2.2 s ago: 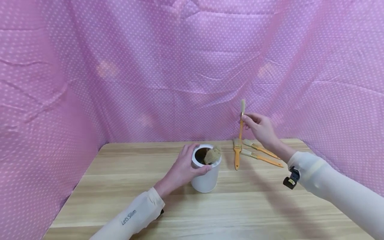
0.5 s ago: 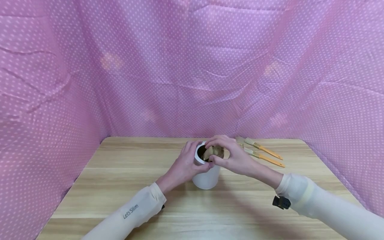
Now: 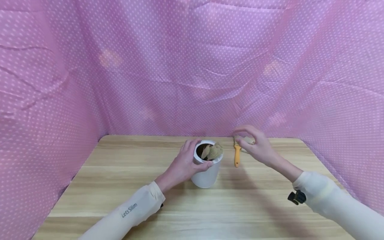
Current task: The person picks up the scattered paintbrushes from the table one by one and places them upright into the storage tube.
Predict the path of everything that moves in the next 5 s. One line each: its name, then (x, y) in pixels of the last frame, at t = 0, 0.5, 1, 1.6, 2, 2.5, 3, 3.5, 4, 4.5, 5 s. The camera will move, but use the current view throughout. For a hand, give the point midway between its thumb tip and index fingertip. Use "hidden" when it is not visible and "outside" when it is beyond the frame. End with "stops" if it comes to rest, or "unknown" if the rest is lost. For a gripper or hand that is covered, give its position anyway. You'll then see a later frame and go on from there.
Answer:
orange-handled paintbrush: (260, 147) (260, 147) (252, 143) (253, 139) (247, 134) (237, 132) (226, 118) (208, 130) (202, 141) (204, 146) (203, 149)
right hand: (230, 137) (254, 143) (251, 144) (249, 140) (241, 135) (231, 125) (225, 111) (208, 127) (199, 142) (199, 151) (198, 153)

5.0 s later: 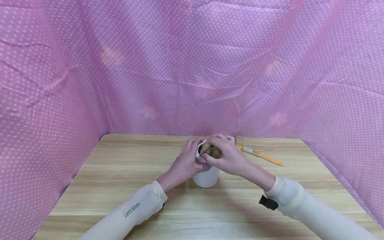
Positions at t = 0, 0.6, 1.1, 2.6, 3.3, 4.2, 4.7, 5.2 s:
orange-handled paintbrush: (263, 156) (263, 156) hidden (262, 156) (262, 150) (245, 121) (218, 123) (208, 131)
right hand: (200, 153) (212, 141) (236, 137) (257, 156) (254, 143) (242, 115) (219, 117) (205, 131)

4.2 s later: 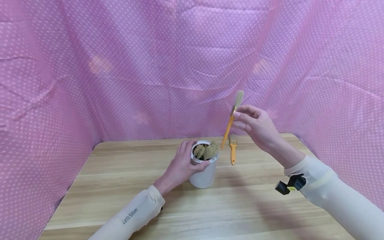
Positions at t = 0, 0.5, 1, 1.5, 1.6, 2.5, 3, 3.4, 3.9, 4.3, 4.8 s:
orange-handled paintbrush: (232, 119) (208, 122) (199, 131) (198, 141) stops
wide orange-handled paintbrush: (233, 149) (233, 149) (233, 149) (233, 149) (233, 149) (233, 149) (233, 151) (236, 151) (239, 150) (235, 145) (232, 129)
right hand: (231, 113) (209, 117) (196, 132) (192, 142) (192, 141) (219, 132) (225, 143) (227, 145) (229, 144) (227, 136) (224, 119)

